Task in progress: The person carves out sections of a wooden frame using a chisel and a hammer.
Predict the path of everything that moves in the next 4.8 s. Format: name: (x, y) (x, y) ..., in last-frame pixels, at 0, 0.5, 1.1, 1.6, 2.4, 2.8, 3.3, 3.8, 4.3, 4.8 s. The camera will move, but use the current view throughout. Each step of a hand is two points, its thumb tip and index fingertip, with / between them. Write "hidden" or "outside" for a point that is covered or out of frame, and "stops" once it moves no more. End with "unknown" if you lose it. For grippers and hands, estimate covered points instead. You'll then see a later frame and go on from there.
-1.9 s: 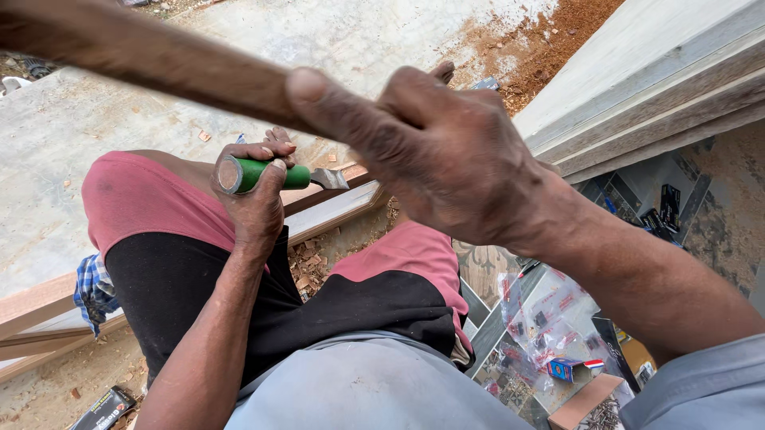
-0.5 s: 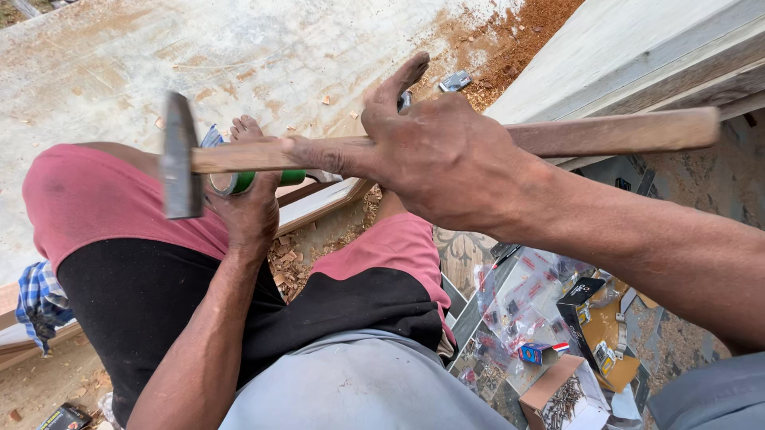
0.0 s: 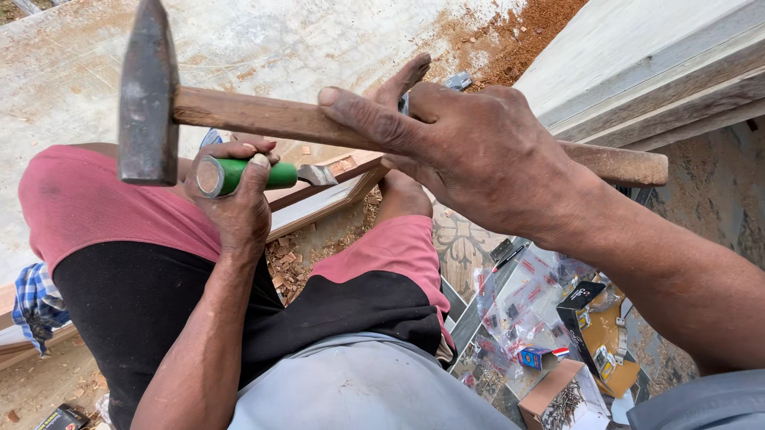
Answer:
wooden-handled hammer: (305, 121) (281, 179) (244, 167) (268, 174) (226, 156) (273, 166) (305, 122) (300, 149) (301, 162) (272, 150)
green-handled chisel: (277, 176) (248, 198) (238, 190) (235, 176) (276, 177) (283, 180) (286, 171) (290, 176) (295, 180) (256, 178)
left hand: (264, 160)/(250, 151) (282, 153)/(262, 144) (274, 157)/(255, 148) (268, 153)/(251, 146) (267, 160)/(245, 135) (273, 148)/(263, 145) (272, 154)/(256, 145) (333, 146)/(314, 132) (289, 154)/(270, 144) (285, 160)/(268, 145)
right hand: (391, 164)/(330, 101) (374, 171)/(299, 177) (357, 172)/(279, 166) (346, 169)/(260, 160) (338, 173)/(269, 156) (370, 165)/(287, 161) (392, 149)/(317, 108) (315, 177)/(249, 154) (354, 174)/(292, 161) (374, 165)/(295, 150)

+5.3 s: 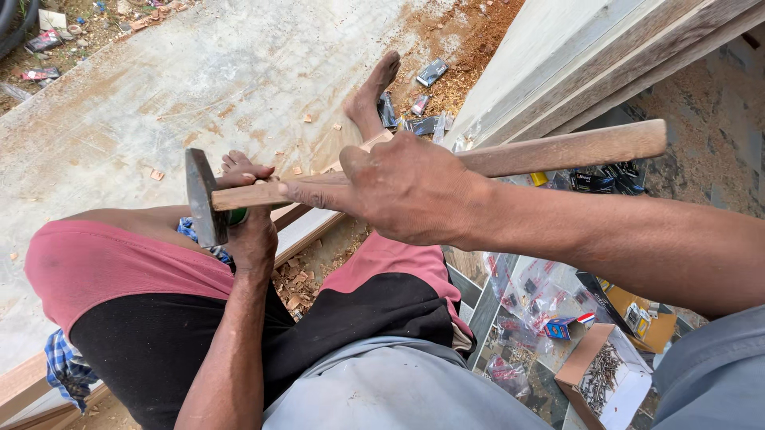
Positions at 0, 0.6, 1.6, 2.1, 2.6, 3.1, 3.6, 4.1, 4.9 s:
wooden-handled hammer: (270, 193) (277, 182) (277, 160) (387, 151) (408, 246) (402, 241) stops
green-handled chisel: (240, 215) (243, 205) (265, 186) (241, 119) (275, 124) (263, 127) (267, 142) (226, 101) (284, 116)
left hand: (268, 180)/(250, 177) (272, 169)/(253, 165) (293, 159)/(276, 149) (268, 89)/(254, 85) (272, 81)/(256, 77) (255, 85)/(238, 78) (246, 86)/(237, 82) (186, 65)/(158, 47) (298, 71)/(280, 77)
right hand: (334, 179)/(263, 185) (334, 178)/(265, 181) (377, 159)/(296, 160) (421, 199)/(405, 142) (415, 279)/(422, 248) (406, 269)/(414, 239) stops

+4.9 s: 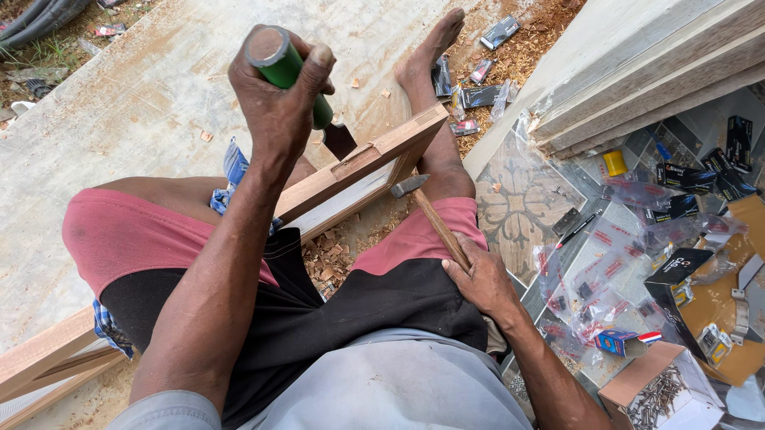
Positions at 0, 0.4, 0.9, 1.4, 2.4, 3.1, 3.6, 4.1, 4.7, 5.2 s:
wooden-handled hammer: (442, 232) (444, 229) (444, 229) (443, 229) (441, 230) (570, 101) (594, 83) (445, 93) (475, 189) (442, 226)
green-handled chisel: (313, 104) (309, 109) (313, 110) (316, 112) (333, 87) (329, 85) (327, 77) (327, 73) (331, 101) (336, 99)
left hand: (326, 54)/(311, 59) (319, 57)/(305, 59) (325, 60)/(311, 61) (330, 61)/(318, 63) (372, 68)/(348, 65) (366, 63)/(346, 66) (365, 55)/(344, 63) (358, 56)/(334, 51) (369, 71)/(348, 72) (370, 72)/(350, 71)
right hand: (445, 263)/(454, 233) (445, 261)/(457, 230) (445, 262)/(453, 232) (445, 262)/(453, 231) (443, 262)/(456, 231) (528, 150)/(595, 84) (501, 129)/(475, 51) (478, 149)/(443, 79) (473, 236)/(495, 182) (445, 262)/(455, 217)

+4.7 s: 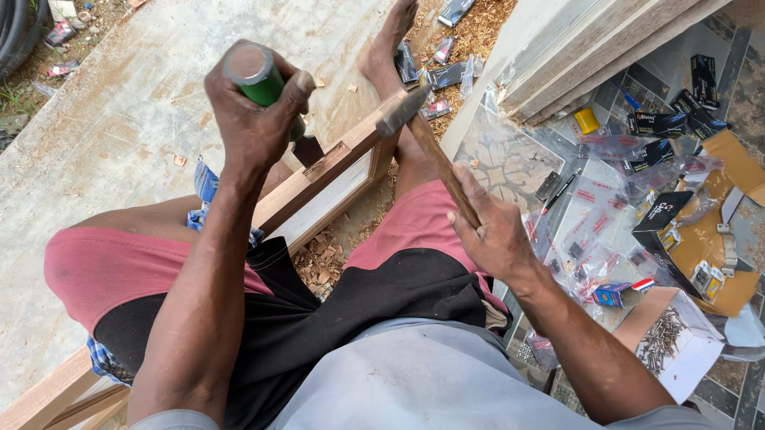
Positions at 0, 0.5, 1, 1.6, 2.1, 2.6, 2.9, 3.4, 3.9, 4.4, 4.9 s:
wooden-handled hammer: (445, 170) (423, 212) (420, 212) (428, 188) (393, 86) (396, 59) (368, 82) (416, 103) (445, 207) (431, 208) (434, 208)
green-handled chisel: (281, 105) (285, 102) (319, 98) (306, 105) (295, 97) (284, 93) (277, 93) (292, 103) (285, 103) (291, 100) (292, 98)
left hand: (312, 68)/(293, 73) (312, 69)/(294, 72) (355, 78)/(333, 79) (341, 84)/(318, 80) (330, 77)/(309, 77) (317, 68)/(298, 72) (317, 70)/(298, 72) (334, 95)/(311, 81) (300, 56)/(285, 61) (313, 58)/(295, 62) (308, 58)/(296, 62)
right hand: (452, 216)/(462, 159) (432, 246)/(433, 200) (430, 247)/(432, 203) (437, 227)/(441, 176) (437, 149)/(412, 80) (442, 119)/(400, 54) (431, 123)/(388, 62) (453, 160)/(435, 93) (448, 241)/(454, 193) (440, 247)/(442, 202) (439, 247)/(442, 200)

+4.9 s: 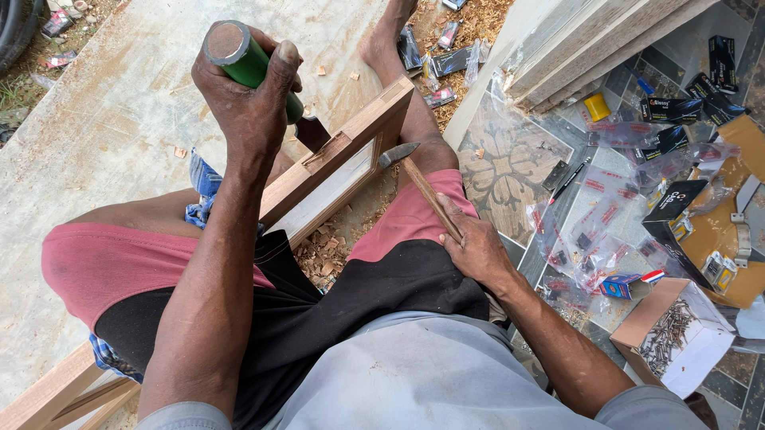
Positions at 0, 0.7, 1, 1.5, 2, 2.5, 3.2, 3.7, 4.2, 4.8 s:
wooden-handled hammer: (433, 199) (460, 38) (387, 68) (474, 53) (440, 88) (445, 99) (409, 88) (399, 54) (413, 78) (439, 86)
green-handled chisel: (277, 92) (279, 74) (285, 77) (295, 63) (284, 85) (291, 83) (302, 95) (290, 68) (300, 90) (293, 76)
left hand: (291, 48)/(280, 53) (312, 41)/(291, 48) (320, 47)/(295, 42) (331, 36)/(302, 31) (316, 49)/(298, 51) (312, 41)/(293, 45) (330, 53)/(297, 43) (319, 46)/(266, 24) (318, 43)/(292, 35) (314, 38)/(293, 37)
right hand: (439, 239)/(441, 191) (473, 112)/(495, 49) (445, 132)/(422, 66) (485, 107)/(492, 41) (481, 151)/(466, 77) (484, 161)/(470, 94) (467, 137)/(432, 79) (469, 120)/(438, 50) (473, 133)/(440, 77) (487, 147)/(465, 81)

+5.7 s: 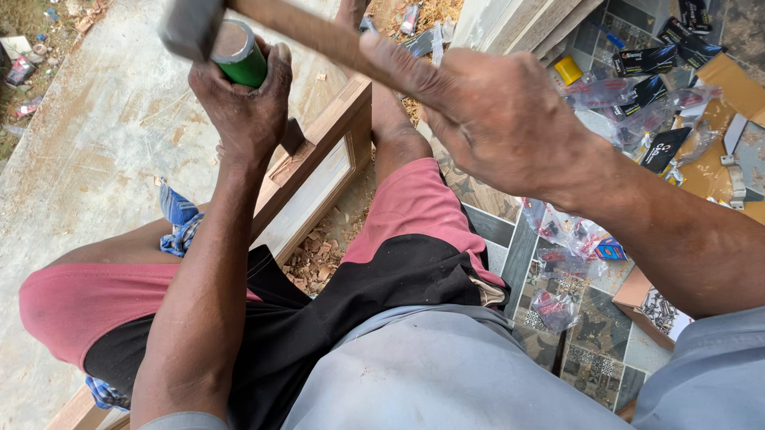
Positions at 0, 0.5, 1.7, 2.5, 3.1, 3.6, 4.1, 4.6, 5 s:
wooden-handled hammer: (344, 48) (390, 97) (430, 210) (498, 219) (530, 265) (469, 237) (478, 234) (487, 230) (476, 219)
green-handled chisel: (253, 76) (272, 106) (330, 217) (321, 217) (320, 210) (325, 214) (315, 207) stops
left hand: (287, 46)/(254, 39) (314, 90)/(295, 84) (373, 236)/(374, 214) (372, 239)/(361, 221) (367, 233)/(358, 218) (372, 242)/(364, 224) (369, 222)/(356, 204) (366, 222)/(357, 204) (366, 230)/(360, 218)
right hand: (426, 107)/(380, 50) (449, 148)/(414, 82) (432, 244)/(433, 203) (476, 224)/(496, 207) (475, 228)/(494, 231) (466, 244)/(472, 236) (468, 241)/(481, 235) (469, 222)/(480, 216) (469, 227)/(481, 220)

